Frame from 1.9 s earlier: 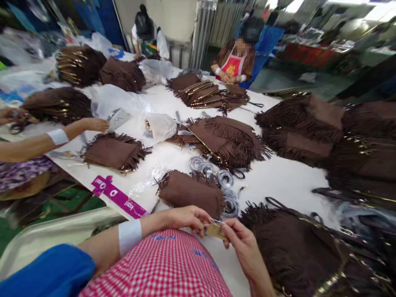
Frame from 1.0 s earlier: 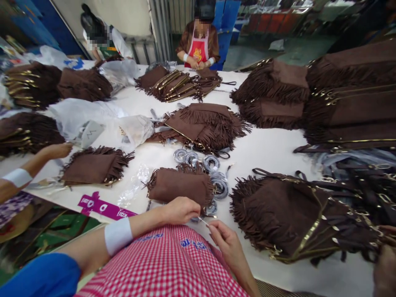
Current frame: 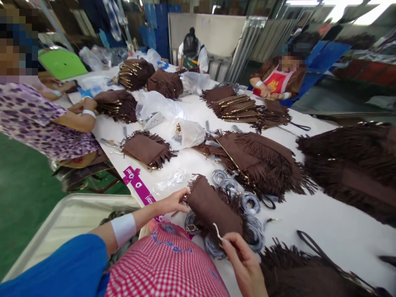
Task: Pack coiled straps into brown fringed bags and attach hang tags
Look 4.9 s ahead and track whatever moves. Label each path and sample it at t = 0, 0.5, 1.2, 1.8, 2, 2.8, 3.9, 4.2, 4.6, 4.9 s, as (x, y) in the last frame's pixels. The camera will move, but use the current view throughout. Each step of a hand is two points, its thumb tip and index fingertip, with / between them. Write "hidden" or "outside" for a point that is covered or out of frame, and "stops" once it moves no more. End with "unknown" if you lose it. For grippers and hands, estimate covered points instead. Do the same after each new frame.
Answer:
brown fringed bag: (213, 210) (212, 211) (216, 214) (218, 217) (218, 217) (225, 218) (230, 221) stops
tan hang tag with string: hidden (208, 225) (214, 226) (219, 228) (221, 228) hidden (236, 218) (235, 213) (236, 221) (239, 217)
left hand: (187, 212)/(191, 199) (200, 209)/(202, 202) (207, 207)/(209, 203) (209, 207)/(212, 205) (210, 209)/(213, 203) (219, 210)/(223, 199) (220, 200)/(234, 199) (222, 199)/(236, 197) stops
right hand: (225, 242)/(222, 247) (210, 209)/(208, 211) (214, 205)/(215, 209) (215, 204)/(216, 210) (216, 207)/(217, 208) (229, 203)/(233, 213) (236, 193)/(243, 206) (235, 191)/(242, 205) (232, 192)/(238, 204) (235, 196)/(239, 206)

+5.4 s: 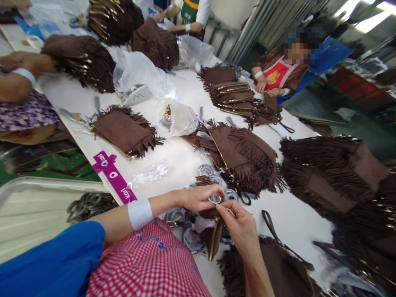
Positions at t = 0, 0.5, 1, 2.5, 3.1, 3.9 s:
left hand: (216, 207)/(225, 201) (219, 201)/(221, 197) (214, 194)/(214, 196) (203, 197)/(202, 203) (202, 200)/(199, 203) (196, 194)/(197, 200)
right hand: (218, 205)/(219, 212) (220, 204)/(220, 210) (222, 204)/(220, 201) (211, 195)/(208, 199) (208, 197)/(204, 199) (200, 202)/(199, 194)

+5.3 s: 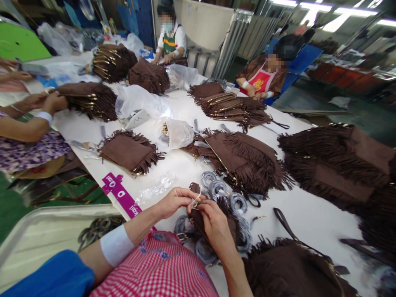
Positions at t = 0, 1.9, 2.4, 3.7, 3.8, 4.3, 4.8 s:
brown fringed bag: (213, 221) (164, 162) (137, 151) stops
small clear plastic packet: (156, 190) (156, 190) (156, 190) (191, 189) (193, 191) (172, 185) (154, 191)
left hand: (194, 204)/(199, 203) (130, 139)/(141, 141) (122, 147)/(123, 150) (182, 198)/(182, 197) (184, 200)/(185, 200) (164, 188)/(166, 190) (197, 211)/(204, 217)
right hand: (204, 211)/(195, 210) (223, 230)/(224, 219) (221, 250)/(220, 241) (212, 207)/(208, 204) (216, 201)/(212, 198) (251, 208)/(251, 211) (212, 242)/(206, 244)

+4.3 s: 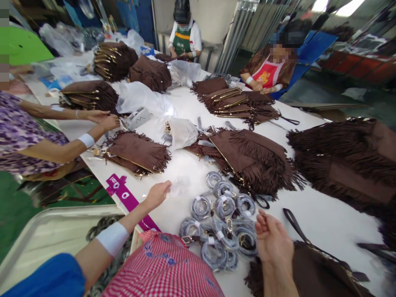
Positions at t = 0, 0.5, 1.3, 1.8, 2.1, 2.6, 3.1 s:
small clear plastic packet: (176, 186) (157, 193) stops
left hand: (168, 190)/(170, 191) (204, 215)/(210, 221) (216, 231)/(219, 218) (206, 193)/(206, 196) (204, 202)/(202, 206) (222, 233)/(227, 229) (211, 221)/(211, 229)
right hand: (261, 213)/(261, 216) (220, 250)/(213, 252) (215, 234)/(214, 219) (226, 236)/(220, 238) (231, 223)/(226, 224) (227, 229)/(222, 233) (240, 228)/(235, 230)

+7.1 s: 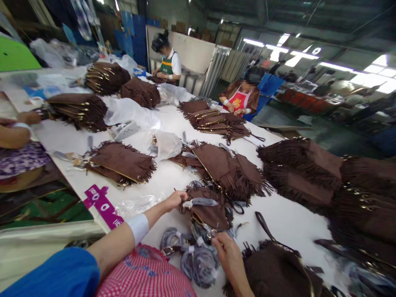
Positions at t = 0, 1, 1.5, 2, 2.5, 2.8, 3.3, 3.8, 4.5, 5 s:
brown fringed bag: (209, 209) (203, 219) (205, 220) (204, 221) (198, 216) (199, 217) (200, 217) (201, 216) (202, 217) (202, 219)
coiled strap in grey wrap: (205, 266) (233, 273) hidden hidden hidden hidden hidden hidden hidden hidden
left hand: (183, 201)/(184, 201) (175, 213)/(177, 216) (185, 205)/(185, 210) (184, 207)/(183, 209) (180, 207)/(179, 209) (181, 211)/(181, 214) (183, 212)/(182, 215) (183, 210)/(182, 214) (181, 213)/(181, 214) (177, 213)/(179, 211)
right hand: (213, 237)/(214, 248) (242, 260)/(239, 263) (200, 252)/(197, 254) (197, 252)/(197, 267) (180, 243)/(177, 249) (186, 229)/(183, 238) (186, 231)/(184, 236) (187, 219)/(182, 226) (188, 228)/(185, 236) (180, 226)/(177, 233)

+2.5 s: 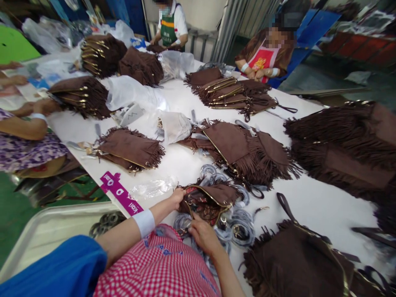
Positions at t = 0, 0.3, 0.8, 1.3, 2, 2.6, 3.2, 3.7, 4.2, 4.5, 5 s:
left hand: (190, 192)/(190, 195) (192, 196)/(192, 199) (194, 197)/(193, 200) (194, 195)/(194, 199) (192, 198)/(192, 199) (187, 199)/(190, 196) (188, 200)/(189, 198) (185, 203)/(187, 197) (187, 201)/(193, 202) (188, 204)/(194, 206) (190, 209)/(189, 213)
right hand: (192, 228)/(189, 233) (197, 214)/(195, 223) (197, 216)/(196, 221) (198, 206)/(193, 211) (199, 214)/(197, 221) (191, 211)/(188, 217) (194, 214)/(193, 221) (192, 211)/(189, 219) (192, 213)/(190, 221) (192, 214)/(192, 222) (203, 219)/(200, 211)

